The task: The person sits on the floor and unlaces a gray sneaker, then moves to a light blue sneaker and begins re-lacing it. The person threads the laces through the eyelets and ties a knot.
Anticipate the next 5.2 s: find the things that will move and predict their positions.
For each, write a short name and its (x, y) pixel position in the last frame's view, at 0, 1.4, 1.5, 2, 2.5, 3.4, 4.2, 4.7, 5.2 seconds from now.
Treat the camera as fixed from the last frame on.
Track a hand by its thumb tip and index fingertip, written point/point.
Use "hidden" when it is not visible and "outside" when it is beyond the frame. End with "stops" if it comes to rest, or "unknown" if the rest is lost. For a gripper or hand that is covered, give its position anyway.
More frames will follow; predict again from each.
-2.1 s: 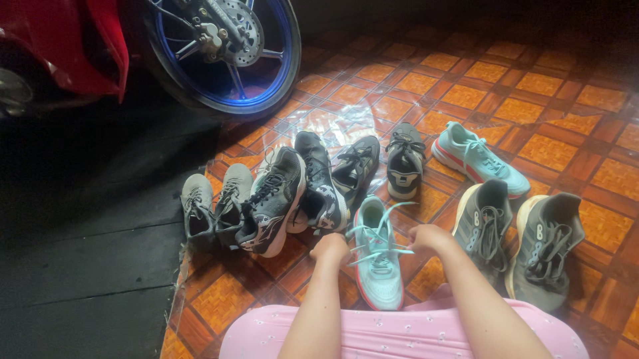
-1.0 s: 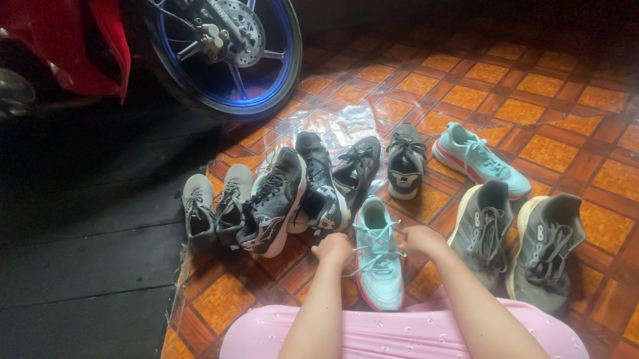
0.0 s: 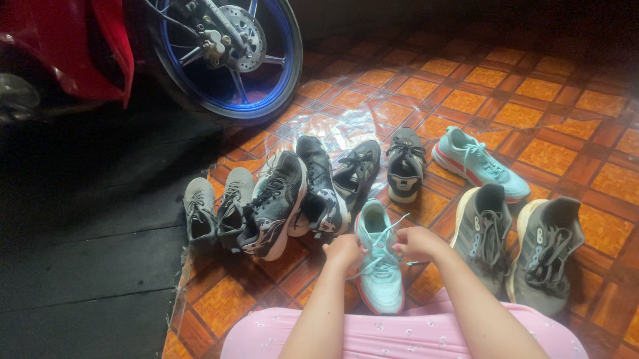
left hand: (362, 252)/(360, 252) (350, 281)/(351, 275) (352, 283)/(350, 276) (373, 257)/(364, 251) (370, 253)/(365, 247) (367, 252)/(359, 241) (374, 250)/(376, 248) (378, 250)/(377, 248) (375, 246)/(372, 248)
right hand: (393, 249)/(399, 248) (395, 248)/(397, 249) (394, 250)/(396, 250) (388, 250)/(392, 248) (388, 248)/(386, 246) (385, 250)/(388, 250) stops

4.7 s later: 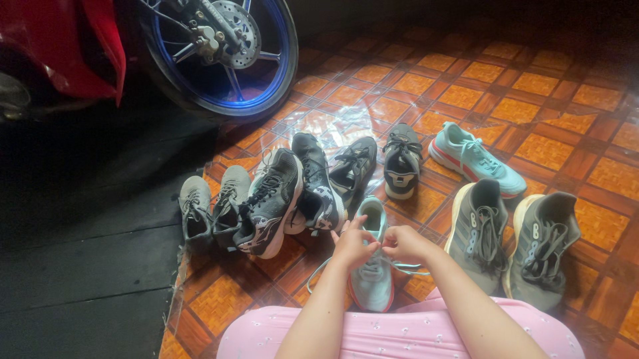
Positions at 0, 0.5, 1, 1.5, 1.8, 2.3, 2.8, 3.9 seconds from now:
left hand: (377, 247)/(376, 246) (373, 244)/(370, 245) (371, 238)/(372, 233) (364, 246)/(359, 240) (362, 243)/(359, 240) (360, 241)/(360, 241) (356, 244)/(361, 242) (351, 255)/(347, 244)
right hand: (384, 251)/(387, 247) (386, 248)/(387, 248) (400, 236)/(400, 230) (373, 246)/(371, 233) (372, 245)/(372, 238) (369, 245)/(370, 241) (369, 245)/(366, 240) (389, 269)/(396, 259)

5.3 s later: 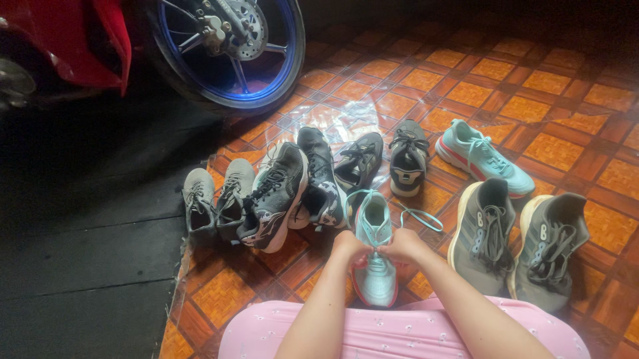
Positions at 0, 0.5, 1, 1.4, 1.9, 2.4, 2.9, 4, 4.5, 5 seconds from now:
right hand: (378, 250)/(392, 260) (381, 251)/(391, 258) (378, 250)/(385, 258) (385, 256)/(380, 250) (382, 262)/(387, 257) (382, 256)/(394, 253) (387, 249)/(392, 255) (386, 257)/(393, 250) (397, 253)/(401, 253) (384, 257)/(393, 253)

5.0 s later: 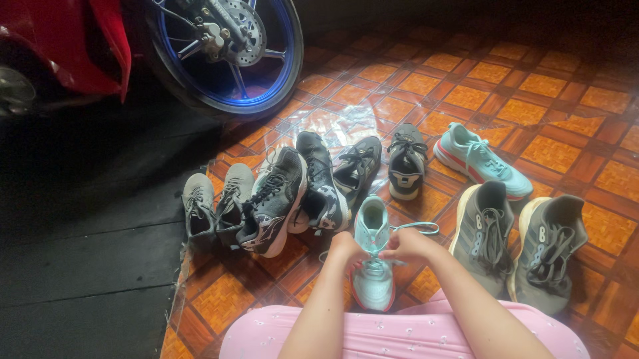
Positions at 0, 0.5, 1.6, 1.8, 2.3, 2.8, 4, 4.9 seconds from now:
light blue sneaker with laces: (373, 255) (377, 253) (378, 244) (370, 244) (372, 243) (377, 239) stops
left hand: (368, 259)/(358, 259) (361, 255)/(356, 255) (355, 241)/(353, 238) (345, 244)/(343, 248) (366, 245)/(360, 240) (342, 241)/(336, 237) (366, 240)/(363, 236) (368, 243)/(362, 240)
right hand: (382, 258)/(392, 253) (398, 250)/(402, 249) (400, 244)/(401, 239) (420, 237)/(423, 234) (384, 248)/(388, 240) (420, 231)/(427, 227) (392, 245)/(393, 237) (393, 245)/(400, 243)

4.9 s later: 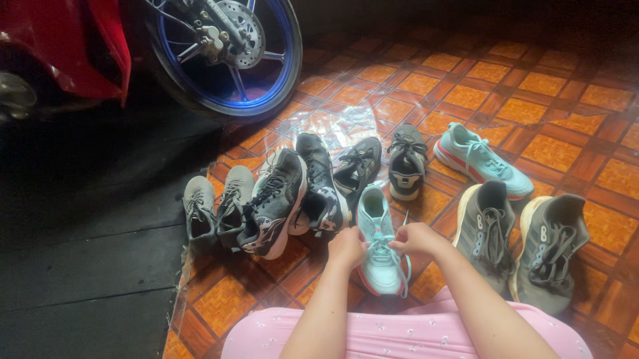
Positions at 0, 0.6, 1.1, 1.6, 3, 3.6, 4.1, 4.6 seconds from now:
left hand: (367, 245)/(360, 242) (341, 276)/(338, 267) (370, 247)/(361, 243) (351, 246)/(348, 246) (360, 246)/(365, 243) (357, 251)/(366, 245) (353, 252)/(360, 249) (366, 245)/(362, 243)
right hand: (391, 246)/(398, 244) (409, 248)/(418, 246) (390, 242)/(400, 237) (393, 245)/(398, 242) (393, 242)/(392, 240) (395, 244)/(391, 240) (393, 247)/(389, 243) (392, 242)/(392, 240)

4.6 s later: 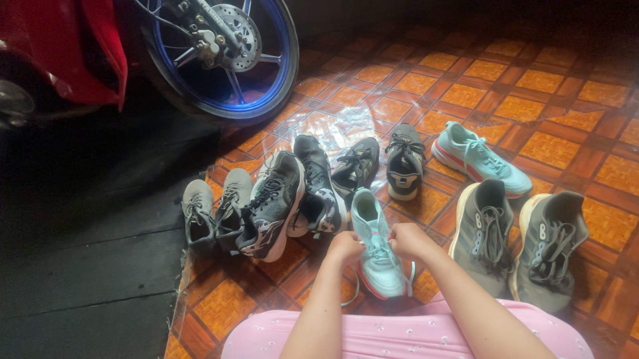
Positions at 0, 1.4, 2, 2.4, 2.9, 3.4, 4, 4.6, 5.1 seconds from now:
left hand: (366, 245)/(362, 244) (381, 244)/(378, 242) (379, 245)/(376, 245) (369, 231)/(362, 238) (353, 247)/(352, 244) (366, 219)/(364, 213) (369, 256)/(362, 257) (372, 254)/(368, 257) (368, 261)/(365, 260)
right hand: (392, 242)/(392, 240) (386, 245)/(389, 245) (396, 247)/(397, 245) (390, 259)/(405, 255) (399, 230)/(402, 226) (396, 215)/(396, 197) (384, 259)/(381, 254) (389, 256)/(386, 255) (380, 255)/(395, 257)

